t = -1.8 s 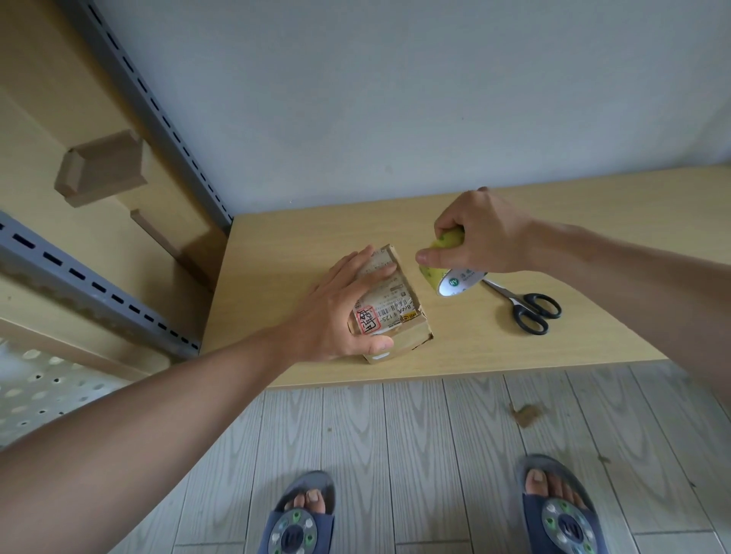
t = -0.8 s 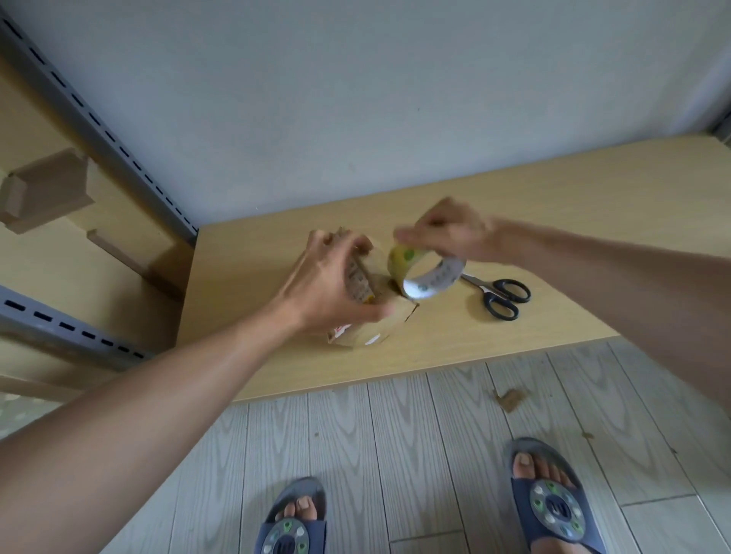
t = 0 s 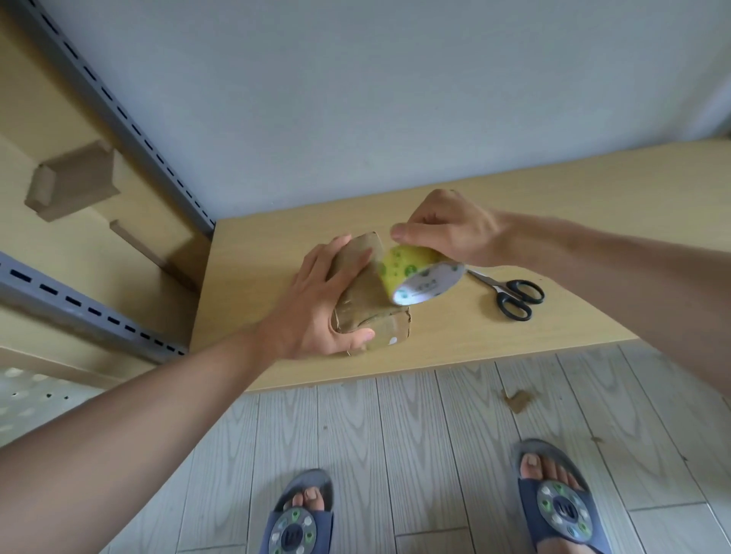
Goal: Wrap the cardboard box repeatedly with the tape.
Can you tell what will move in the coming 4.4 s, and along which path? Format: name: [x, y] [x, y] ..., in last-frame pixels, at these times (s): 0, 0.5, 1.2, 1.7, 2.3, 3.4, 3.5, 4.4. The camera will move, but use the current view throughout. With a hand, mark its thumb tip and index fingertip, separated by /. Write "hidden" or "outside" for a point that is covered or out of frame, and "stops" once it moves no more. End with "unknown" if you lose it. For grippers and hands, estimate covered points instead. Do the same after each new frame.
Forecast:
small cardboard box: [368, 295] [368, 295] [395, 285] [375, 316] [380, 285] [391, 283] [395, 286] [374, 292]
roll of clear tape with yellow core: [420, 274] [458, 292] [464, 285] [393, 284] [442, 279] [472, 302] [470, 303] [406, 279]
left hand: [373, 335]/[368, 249] [374, 335]/[368, 253] [417, 324]/[410, 234] [374, 335]/[366, 247] [397, 323]/[371, 237] [406, 328]/[390, 233] [418, 335]/[418, 233] [404, 321]/[407, 250]
right hand: [391, 236]/[447, 248] [430, 278]/[479, 282] [437, 239]/[482, 258] [366, 238]/[422, 257] [407, 253]/[461, 263] [439, 286]/[476, 297] [439, 288]/[475, 297] [381, 249]/[416, 267]

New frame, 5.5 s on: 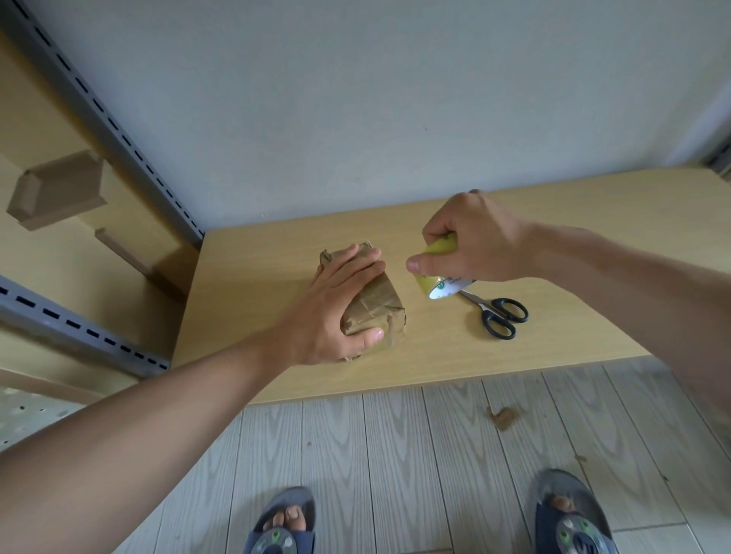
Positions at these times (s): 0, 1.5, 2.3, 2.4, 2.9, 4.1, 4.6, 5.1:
small cardboard box: [370, 303] [372, 302] [372, 310] [370, 312] [369, 295] [322, 313] [339, 320] [369, 326]
roll of clear tape with yellow core: [443, 270] [451, 302] [455, 302] [453, 305] [438, 274] [386, 318] [392, 311] [397, 264]
left hand: [382, 331]/[378, 261] [384, 306]/[370, 301] [389, 328]/[393, 289] [384, 347]/[390, 294] [375, 330]/[361, 283] [326, 362]/[303, 323] [368, 341]/[357, 284] [364, 328]/[364, 276]
right hand: [409, 263]/[467, 252] [416, 290]/[454, 290] [419, 293]/[458, 288] [417, 294]/[457, 287] [419, 237]/[461, 242] [355, 308]/[405, 305] [358, 302]/[406, 300] [369, 217]/[416, 232]

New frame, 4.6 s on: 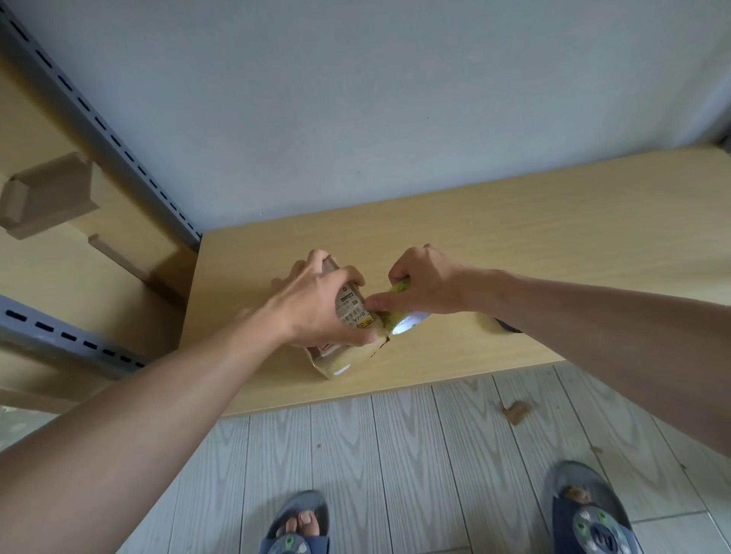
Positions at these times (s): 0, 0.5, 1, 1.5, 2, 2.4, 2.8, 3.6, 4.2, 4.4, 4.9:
small cardboard box: [346, 320] [380, 325] [363, 317] [353, 316] [369, 305] [375, 322] [395, 308] [374, 301] [360, 267] [353, 263] [377, 271]
roll of clear tape with yellow core: [402, 308] [407, 260] [461, 281] [431, 310] [418, 256] [408, 260] [403, 240] [463, 218] [415, 222] [411, 259] [364, 191]
left hand: [378, 340]/[362, 282] [375, 328]/[371, 273] [355, 318]/[349, 273] [339, 304]/[334, 267] [340, 288]/[347, 291] [362, 377]/[364, 267] [405, 338]/[372, 240] [379, 338]/[351, 255] [399, 289]/[329, 244] [400, 300]/[333, 246] [404, 301]/[335, 251]
right hand: [366, 300]/[416, 296] [375, 211]/[426, 225] [414, 256]/[464, 253] [389, 266]/[435, 288] [410, 219]/[404, 241] [398, 231]/[399, 245] [413, 246]/[408, 249] [462, 205]/[460, 199] [404, 205]/[411, 206] [396, 251]/[407, 253] [340, 187]/[357, 180]

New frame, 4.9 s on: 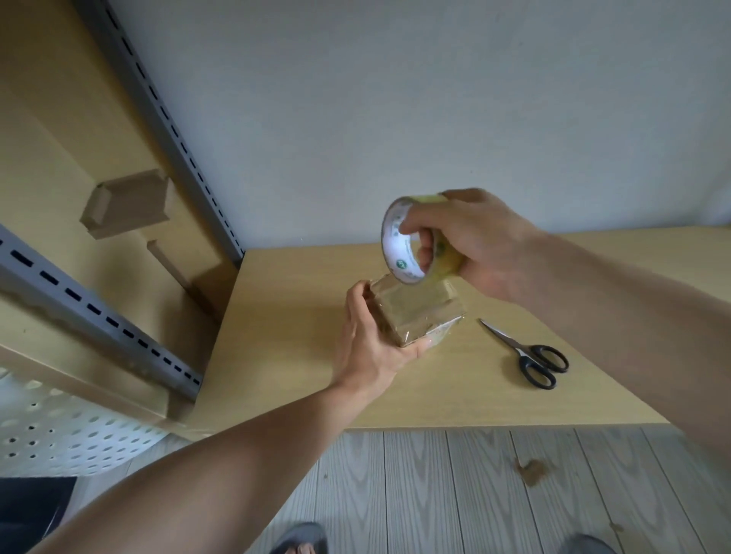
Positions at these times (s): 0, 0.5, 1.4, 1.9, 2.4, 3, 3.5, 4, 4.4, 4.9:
small cardboard box: [413, 310] [407, 303] [413, 299] [420, 302] [421, 303] [414, 311] [402, 324] [405, 326] [405, 330] [414, 330]
roll of clear tape with yellow core: [420, 239] [363, 216] [462, 359] [457, 370] [437, 355] [465, 316] [480, 328] [487, 349] [479, 354] [491, 345]
left hand: [437, 342]/[375, 285] [430, 335]/[376, 288] [437, 329]/[382, 290] [420, 350]/[387, 268] [413, 311]/[386, 263] [422, 278]/[402, 244] [379, 289]/[386, 291] [377, 293]/[390, 296] [383, 298]/[384, 289] [442, 376]/[472, 296]
right hand: [398, 232]/[417, 229] [344, 202]/[360, 205] [457, 372]/[474, 366] [456, 393]/[470, 381] [437, 378]/[442, 362] [455, 334]/[476, 322] [449, 321]/[470, 323] [466, 329]/[496, 343] [460, 333]/[489, 351] [467, 323]/[495, 340]

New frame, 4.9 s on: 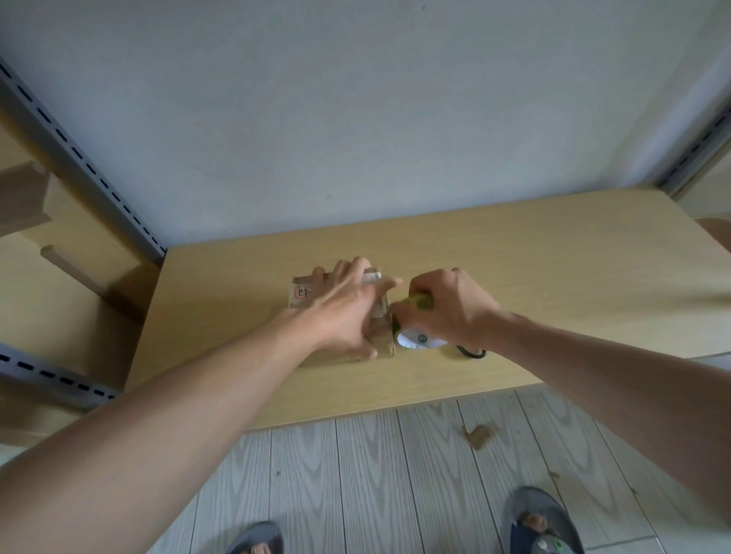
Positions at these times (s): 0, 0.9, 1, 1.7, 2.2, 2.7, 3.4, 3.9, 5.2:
small cardboard box: [345, 315] [339, 323] [338, 321] [330, 326] [355, 317] [336, 359] [328, 337] [335, 333] [334, 324]
roll of clear tape with yellow core: [418, 322] [397, 301] [430, 297] [405, 343] [411, 309] [324, 328] [388, 317] [411, 310] [407, 331]
left hand: [375, 358]/[401, 274] [356, 358]/[327, 284] [352, 359]/[326, 287] [348, 362]/[319, 295] [383, 341]/[361, 275] [315, 371]/[313, 298] [319, 379]/[314, 297] [325, 377]/[317, 296] [396, 370]/[390, 262]
right hand: [394, 303]/[422, 316] [367, 267]/[424, 264] [387, 281]/[444, 276] [370, 325]/[419, 334] [377, 264]/[421, 293] [307, 305]/[347, 330] [353, 288]/[407, 297] [378, 295]/[433, 294] [382, 311]/[423, 323]

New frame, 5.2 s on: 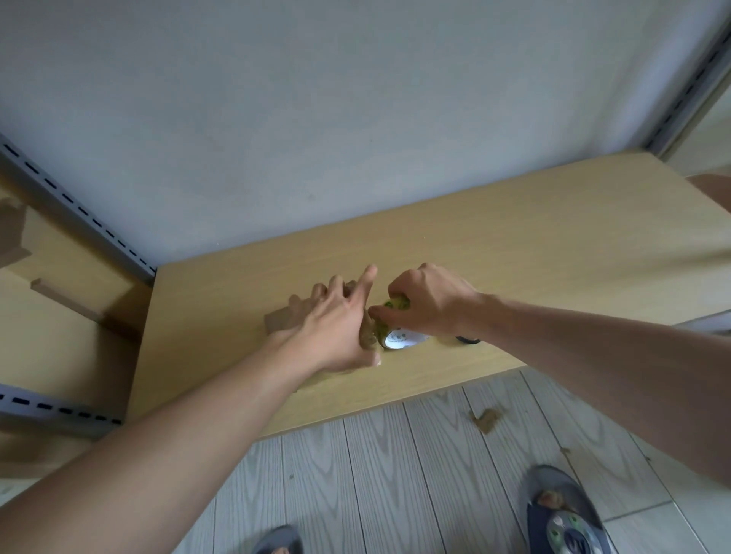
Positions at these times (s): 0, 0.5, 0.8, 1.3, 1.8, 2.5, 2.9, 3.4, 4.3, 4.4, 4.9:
small cardboard box: [326, 326] [358, 340] [344, 340] [347, 330] [335, 332] [339, 341] [330, 349] [333, 338] [343, 338] [346, 340] [366, 324]
roll of clear tape with yellow core: [399, 324] [371, 293] [377, 295] [438, 298] [404, 334] [355, 301] [320, 308] [404, 303] [420, 336] [416, 338] [416, 286]
left hand: [392, 364]/[375, 258] [372, 361]/[343, 278] [358, 362]/[333, 286] [359, 364]/[333, 283] [339, 373]/[322, 277] [336, 346]/[320, 283] [329, 362]/[324, 304] [333, 374]/[312, 299] [355, 377]/[345, 269] [385, 388]/[383, 268] [393, 348]/[367, 274]
right hand: [371, 308]/[414, 315] [341, 247]/[389, 277] [341, 261]/[403, 257] [402, 284]/[456, 283] [369, 310]/[414, 322] [334, 258]/[379, 292] [296, 284]/[340, 299] [363, 271]/[409, 289] [396, 319]/[430, 328] [393, 321]/[427, 326] [401, 231]/[435, 270]

